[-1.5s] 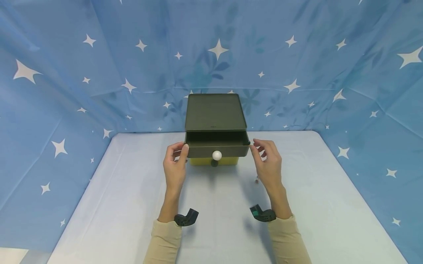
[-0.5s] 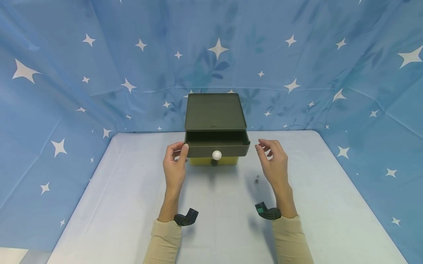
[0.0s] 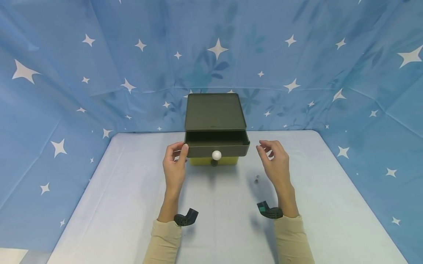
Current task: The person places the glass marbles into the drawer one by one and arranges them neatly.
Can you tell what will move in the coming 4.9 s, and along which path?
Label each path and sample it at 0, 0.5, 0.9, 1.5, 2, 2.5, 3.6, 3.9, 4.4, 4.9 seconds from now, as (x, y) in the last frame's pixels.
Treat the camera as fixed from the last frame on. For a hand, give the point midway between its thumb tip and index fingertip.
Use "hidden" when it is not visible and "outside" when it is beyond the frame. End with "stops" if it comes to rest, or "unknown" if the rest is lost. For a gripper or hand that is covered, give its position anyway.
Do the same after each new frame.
right hand: (263, 145) (261, 148) (259, 151) (259, 157) (258, 163) (259, 167) (260, 175) stops

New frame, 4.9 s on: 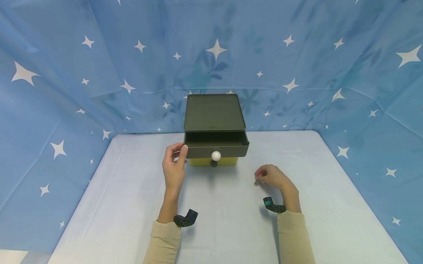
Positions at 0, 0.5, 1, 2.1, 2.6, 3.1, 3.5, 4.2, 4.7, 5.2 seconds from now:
clear glass marble: (256, 176) (256, 176) (256, 173) (257, 166) (257, 163) (257, 161) (257, 158) (253, 148) (250, 147) (246, 146)
right hand: (260, 179) (260, 177) (260, 174) (261, 168) (262, 165) (262, 163) (262, 159) (257, 151) (254, 149) (250, 147)

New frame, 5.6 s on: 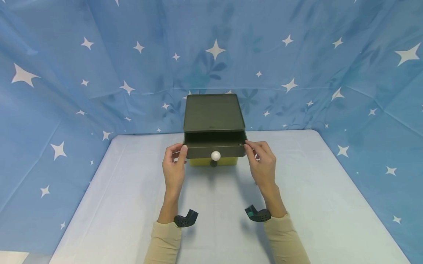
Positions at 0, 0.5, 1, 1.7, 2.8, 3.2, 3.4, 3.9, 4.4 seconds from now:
right hand: (250, 144) (249, 144) (252, 145) (257, 147) (257, 159) (258, 161) (258, 163) (258, 167) (260, 169)

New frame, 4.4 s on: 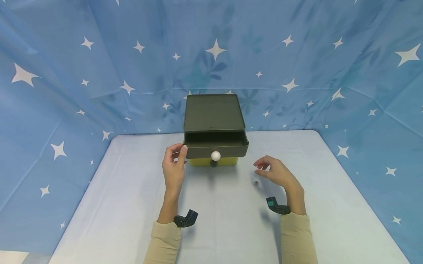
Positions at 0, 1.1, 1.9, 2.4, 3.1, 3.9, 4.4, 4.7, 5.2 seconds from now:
dark glass marble: (256, 183) (256, 183) (256, 183) (255, 183) (254, 180) (254, 174) stops
right hand: (260, 169) (259, 177) (260, 184) (259, 185) (259, 182) (259, 175) stops

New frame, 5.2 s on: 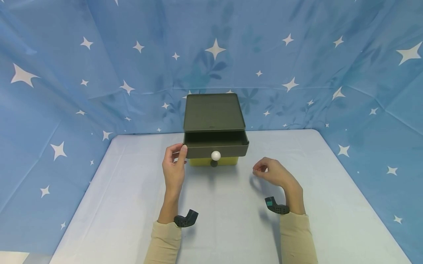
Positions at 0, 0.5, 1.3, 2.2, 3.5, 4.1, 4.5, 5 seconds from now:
dark glass marble: (254, 171) (254, 171) (254, 164) (253, 151) (245, 143) (245, 142) (220, 144) (220, 144)
right hand: (259, 172) (259, 172) (258, 165) (257, 152) (250, 143) stops

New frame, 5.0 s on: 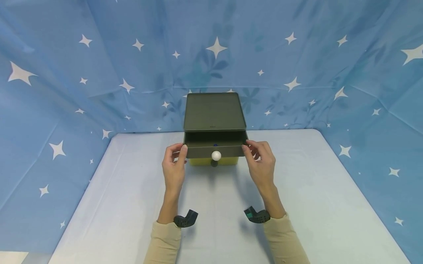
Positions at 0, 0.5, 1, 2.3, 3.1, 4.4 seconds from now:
dark green drawer with white knob: (216, 148) (216, 149) (216, 148) (215, 143) (215, 138) (215, 136)
left hand: (187, 146) (189, 148) (190, 149) (191, 144) (192, 140) (191, 137)
right hand: (249, 145) (248, 145) (249, 146) (248, 141) (249, 139) (247, 135)

